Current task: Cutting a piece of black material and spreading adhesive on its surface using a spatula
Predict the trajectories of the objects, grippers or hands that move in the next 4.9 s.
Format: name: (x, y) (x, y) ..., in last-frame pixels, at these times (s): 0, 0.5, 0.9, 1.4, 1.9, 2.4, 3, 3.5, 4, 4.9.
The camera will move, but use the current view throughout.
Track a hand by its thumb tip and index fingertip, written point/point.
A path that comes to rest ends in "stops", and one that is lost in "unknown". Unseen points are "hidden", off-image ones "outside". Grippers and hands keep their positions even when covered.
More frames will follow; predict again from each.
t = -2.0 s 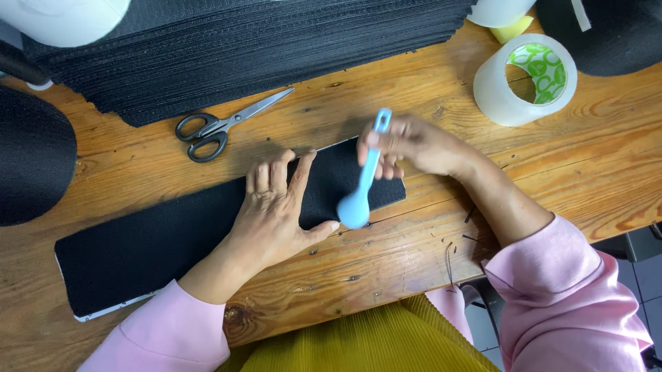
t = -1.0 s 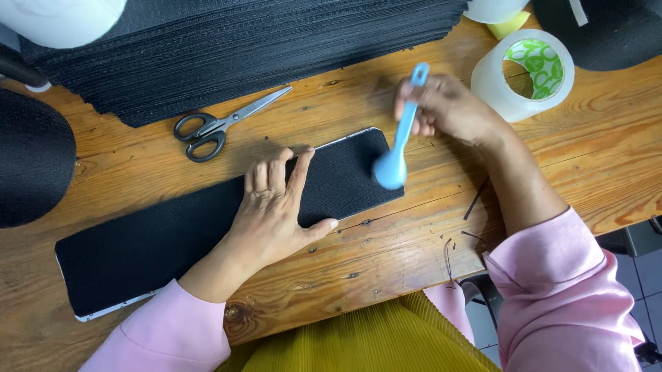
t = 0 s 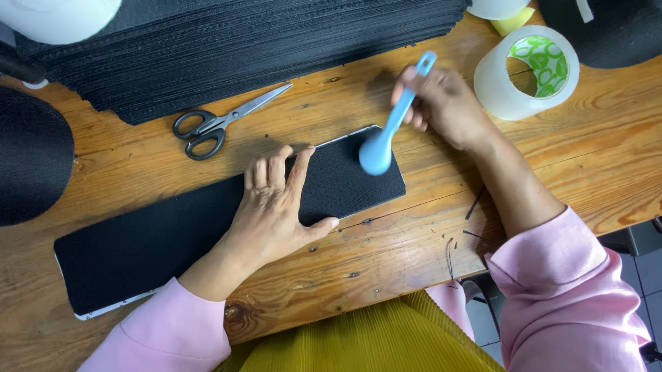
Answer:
light blue plastic brush: (394, 119) (392, 122) (450, 75) (439, 117) stops
right hand: (406, 72)/(395, 102) (401, 76)/(392, 106) (428, 79)/(408, 86) (378, 202)/(342, 116) (386, 207)/(339, 125) (385, 201)/(344, 130) (385, 183)/(354, 141) (382, 184)/(354, 143) (377, 189)/(353, 145) (380, 174)/(349, 126)

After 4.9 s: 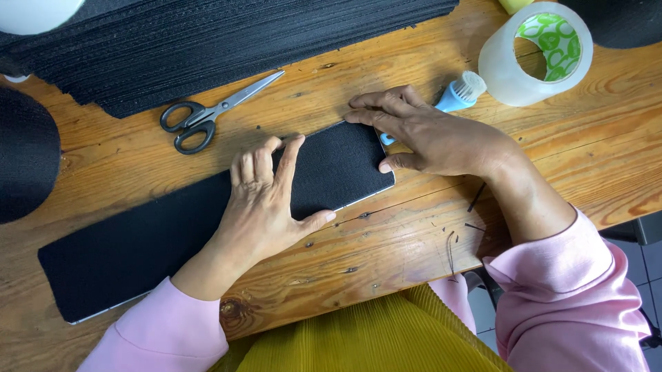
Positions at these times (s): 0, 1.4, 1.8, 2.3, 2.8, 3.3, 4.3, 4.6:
light blue plastic brush: (441, 106) (365, 113) (364, 106) (361, 108) (380, 106) (396, 86) (367, 105) (359, 147)
right hand: (377, 166)/(343, 116) (382, 91)/(374, 93) (381, 84)/(367, 95) (378, 79)/(365, 97) (396, 70)/(383, 90) (417, 41)/(402, 68) (386, 70)/(372, 91) (363, 116)/(357, 136)

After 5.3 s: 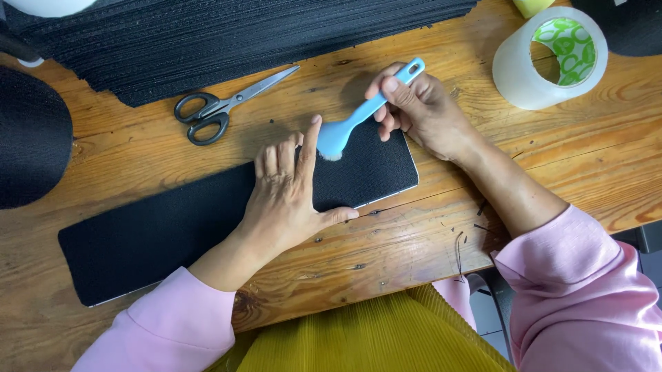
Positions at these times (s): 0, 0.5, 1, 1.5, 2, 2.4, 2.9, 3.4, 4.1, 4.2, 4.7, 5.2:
light blue plastic brush: (365, 111) (389, 91) (384, 151) (387, 119) (377, 115) (367, 107) (364, 114) (360, 106) (359, 148) (351, 123) (360, 86) (361, 79)
long black fabric strip: (237, 210) (262, 197) (268, 190) stops
left hand: (360, 218)/(314, 121) (341, 214)/(305, 126) (330, 208)/(299, 127) (331, 207)/(298, 128) (331, 207)/(300, 130) (333, 206)/(299, 132) (332, 207)/(300, 132) (333, 208)/(297, 131) (336, 211)/(290, 117) stops
right hand: (386, 83)/(368, 97) (410, 59)/(393, 74) (383, 119)/(382, 141) (401, 83)/(388, 104) (396, 80)/(380, 101) (389, 86)/(372, 94) (384, 90)/(365, 103) (383, 86)/(363, 91) (365, 118)/(358, 136) (370, 105)/(352, 114) (384, 85)/(367, 81) (384, 84)/(367, 77)

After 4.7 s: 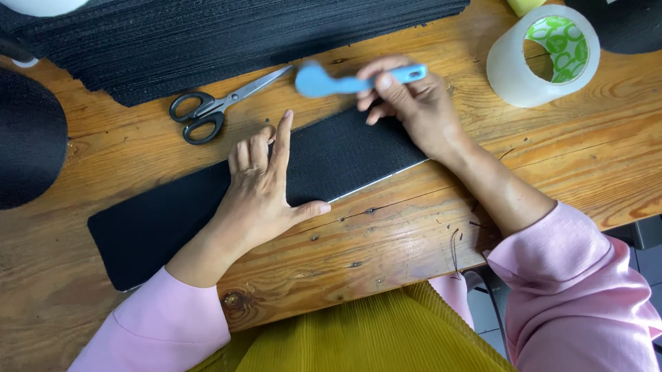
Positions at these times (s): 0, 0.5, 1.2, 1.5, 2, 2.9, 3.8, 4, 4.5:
light blue plastic brush: (355, 84) (356, 77) (343, 133) (355, 91) (356, 98) (371, 129) (385, 107) (364, 158) (364, 166)
right hand: (379, 83)/(362, 79) (379, 82)/(363, 75) (362, 115)/(346, 122) (382, 79)/(363, 79) (383, 84)/(363, 87) (386, 95)/(373, 115) (413, 75)/(397, 93) (378, 134)/(368, 151) (378, 143)/(368, 160)

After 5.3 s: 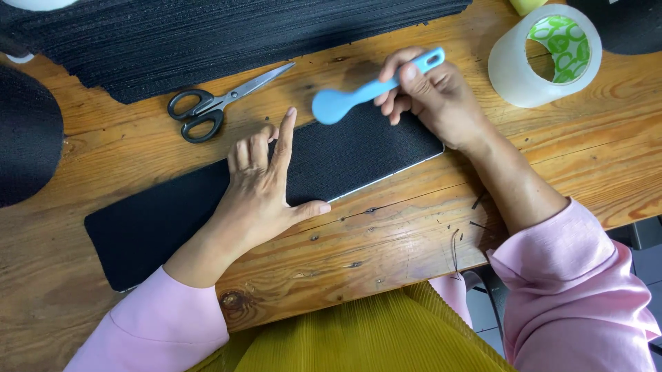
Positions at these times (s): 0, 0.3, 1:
light blue plastic brush: (373, 89) (367, 169) (379, 173)
right hand: (404, 71)/(381, 81) (372, 142)/(367, 164) (374, 145)/(376, 170)

